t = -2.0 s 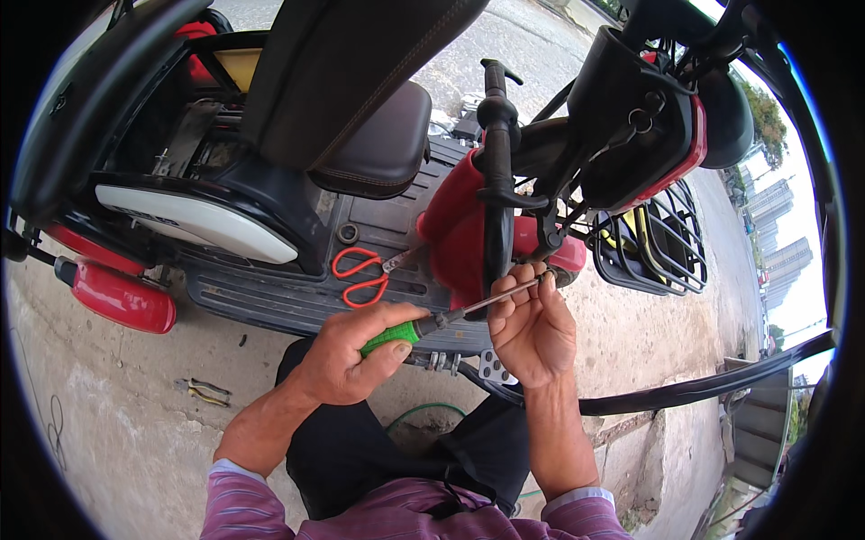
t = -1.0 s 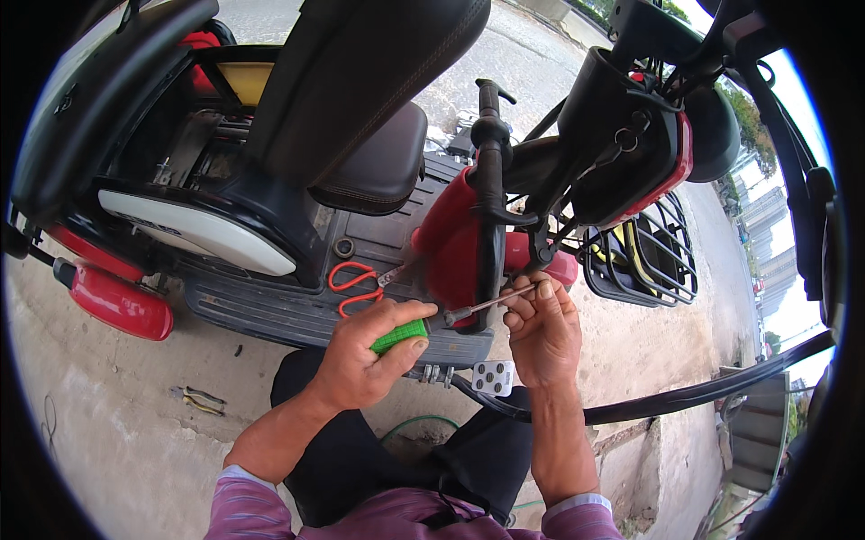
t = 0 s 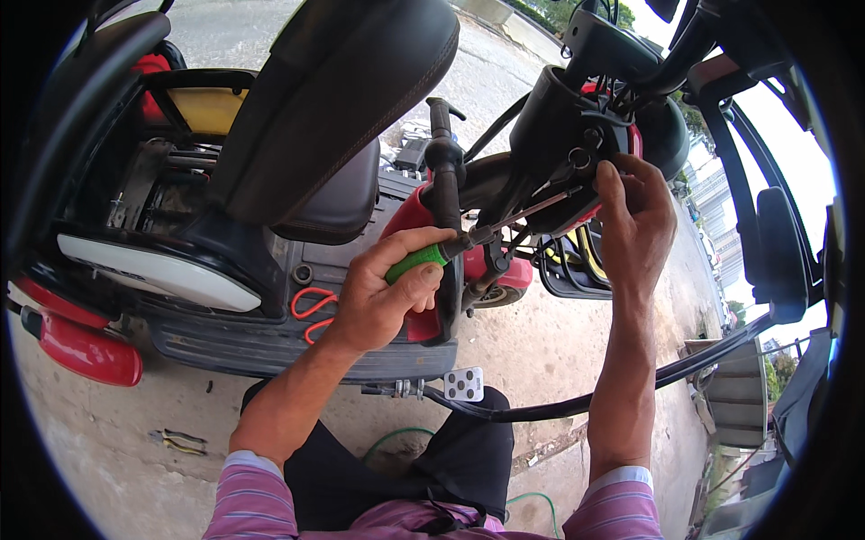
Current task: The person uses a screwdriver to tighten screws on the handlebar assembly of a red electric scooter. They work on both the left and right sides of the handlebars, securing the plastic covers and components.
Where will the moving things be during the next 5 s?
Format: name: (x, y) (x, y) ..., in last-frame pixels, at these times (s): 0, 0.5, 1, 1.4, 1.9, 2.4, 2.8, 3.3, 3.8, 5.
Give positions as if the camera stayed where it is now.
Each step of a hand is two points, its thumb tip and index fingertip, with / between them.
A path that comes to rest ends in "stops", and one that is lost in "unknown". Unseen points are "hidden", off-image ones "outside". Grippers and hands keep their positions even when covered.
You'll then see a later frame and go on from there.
green-handled screwdriver: (470, 239) (437, 273) (416, 292) (379, 289) (386, 286) (503, 177) (507, 166) (521, 148) (529, 131) (458, 91)
bunch of keys: (577, 161) (593, 142) (590, 140) (547, 238) (433, 299) (374, 328) stops
small dark screw: (576, 190) (539, 220) (517, 236) (475, 225) (485, 235) (598, 158) (598, 155) (603, 156) hidden hidden
left hand: (437, 268)/(451, 236) (398, 304)/(410, 270) (382, 324)/(395, 289) (347, 321)/(360, 283) (351, 316)/(365, 277) (469, 199)/(479, 177) (479, 184)/(490, 162) (497, 155)/(505, 144) (509, 130)/(499, 122) (499, 107)/(490, 97)
right hand: (605, 170)/(614, 165) (577, 142)/(602, 158) (588, 148)/(607, 153) (531, 241)/(557, 257) (414, 327)/(430, 307) (624, 190)/(607, 181) (624, 188)/(603, 177) (622, 184)/(603, 177) (613, 181)/(593, 182) (594, 179)/(604, 179)

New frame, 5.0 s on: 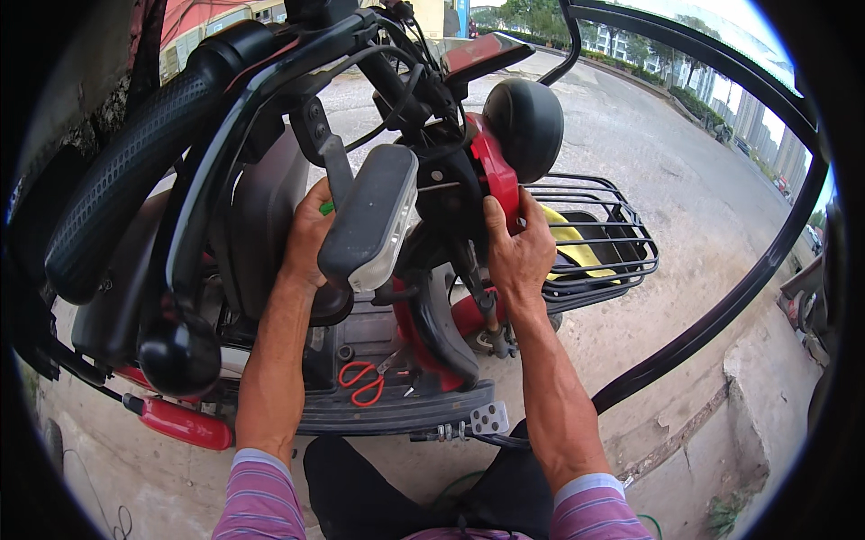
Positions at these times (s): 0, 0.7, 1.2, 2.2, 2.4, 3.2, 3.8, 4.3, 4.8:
green-handled screwdriver: (328, 208) (429, 188) (425, 188) (430, 189) (431, 190) (336, 205) (447, 186) (352, 216) (349, 211)
left hand: (359, 201)/(357, 195) (364, 198)/(360, 185) (360, 198)/(358, 182) (341, 190)/(354, 180) (342, 192)/(356, 179) (328, 189)/(355, 175) (333, 199)/(363, 183) (343, 207)/(360, 195) (322, 198)/(352, 189)
right hand: (487, 201)/(520, 189) (467, 218)/(524, 191) stops

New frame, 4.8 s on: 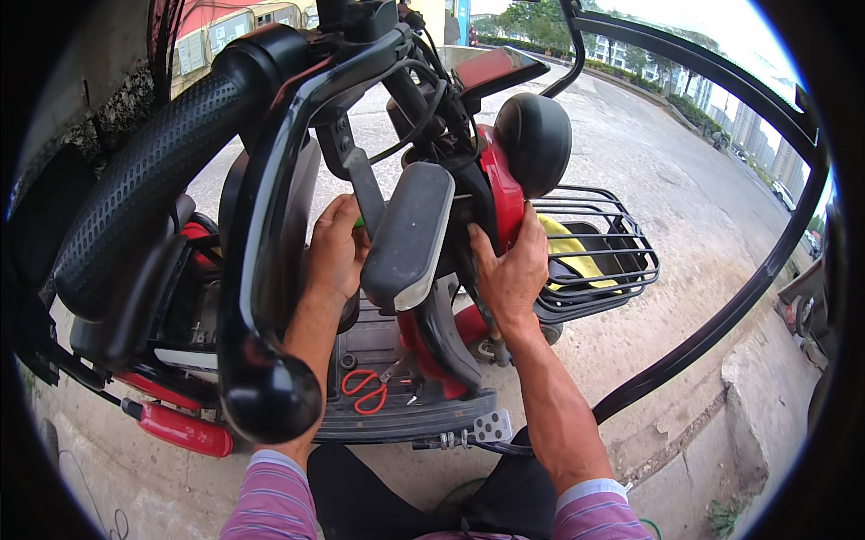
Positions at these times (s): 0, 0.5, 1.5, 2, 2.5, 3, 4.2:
green-handled screwdriver: (359, 221) (364, 231) (371, 229) (375, 228) (385, 224) (393, 285) (419, 365)
left hand: (334, 208)/(362, 199) (345, 205)/(372, 195) (364, 206)/(376, 218) (372, 213)/(384, 208) (378, 212)/(387, 214) (355, 286)/(369, 290) (409, 356)/(411, 360)

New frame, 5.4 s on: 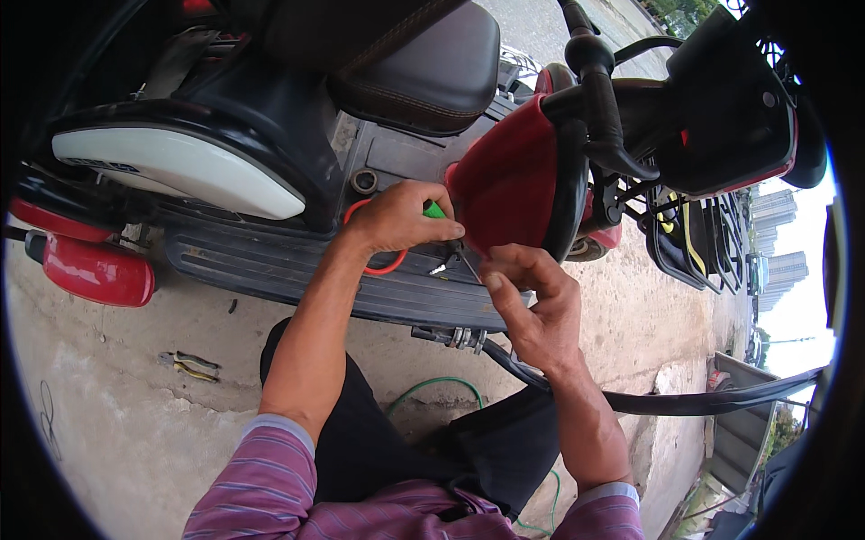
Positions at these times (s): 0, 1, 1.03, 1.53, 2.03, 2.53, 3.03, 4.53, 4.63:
green-handled screwdriver: (453, 239) (407, 210) stops
left hand: (457, 232)/(444, 223) (418, 194)/(399, 201) stops
right hand: (501, 270)/(503, 248) (444, 112)/(449, 102) (445, 113)/(450, 104) (454, 121)/(460, 113) (458, 118)/(464, 111) (458, 120)/(463, 114) (451, 118)/(457, 113) (449, 108)/(454, 106) (449, 106)/(454, 104)

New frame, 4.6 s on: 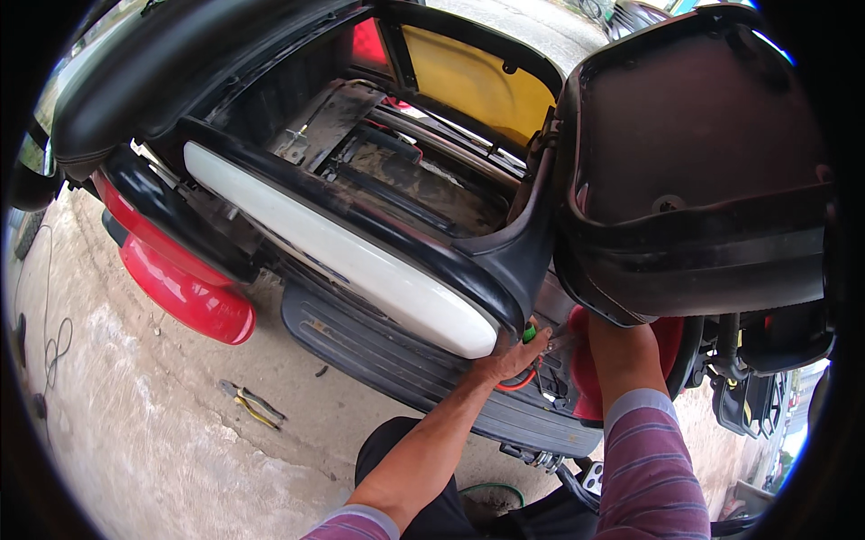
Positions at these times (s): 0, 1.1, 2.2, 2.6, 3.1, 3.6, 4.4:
green-handled screwdriver: (531, 337) (548, 392) (666, 408) (682, 416) (692, 399) (699, 346) (703, 313)
small dark screw: hidden hidden (711, 426) (729, 421) (740, 382) (746, 368) (754, 346)
left hand: (547, 334)/(530, 331) (575, 364)/(553, 366) (652, 386)/(645, 374) (669, 422)/(665, 390) (688, 407)/(683, 386) (708, 351)/(695, 341) (714, 319)/(708, 324)
right hand: (580, 243)/(583, 241) (652, 428)/(643, 425) (719, 430)/(715, 416) (736, 427)/(734, 409) (743, 392)/(740, 374) (755, 343)/(751, 347) (755, 351)/(752, 353)

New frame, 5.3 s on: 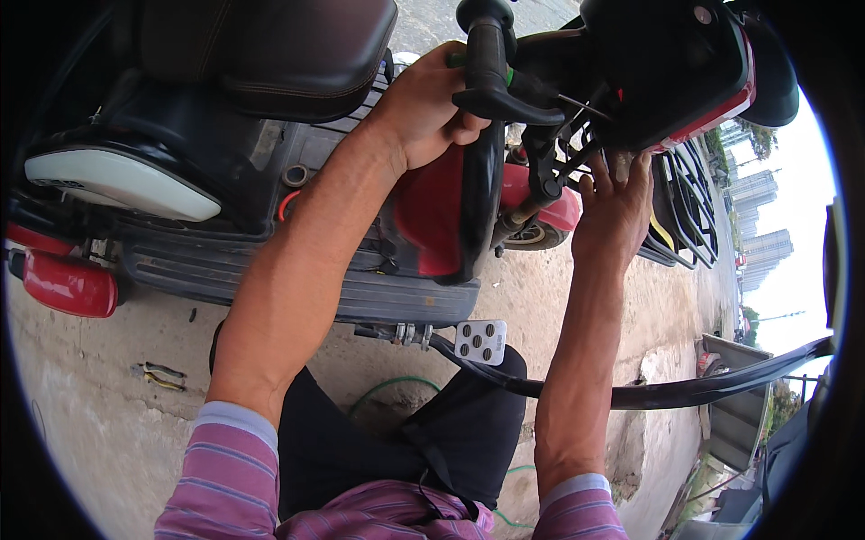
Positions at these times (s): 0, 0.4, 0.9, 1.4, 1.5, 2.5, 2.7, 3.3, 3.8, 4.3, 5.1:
green-handled screwdriver: (527, 84) (532, 88) (481, 71) (492, 83) (496, 88) (499, 90) (502, 90) (501, 85) (501, 97) (506, 100) (487, 79)
left hand: (491, 67)/(505, 70) (498, 77)/(510, 76) (500, 79)/(504, 74) (502, 88)/(498, 86) (504, 95)/(501, 89) (501, 82)/(499, 95) (503, 73)/(497, 93) (507, 88)/(499, 80) (503, 83)/(494, 99) (504, 77)/(496, 96) (508, 83)/(496, 86)
right hand: (647, 156)/(628, 146) (600, 131)/(619, 150) (607, 129)/(623, 156) (611, 129)/(625, 152) (611, 129)/(626, 152) (617, 133)/(627, 145) stops

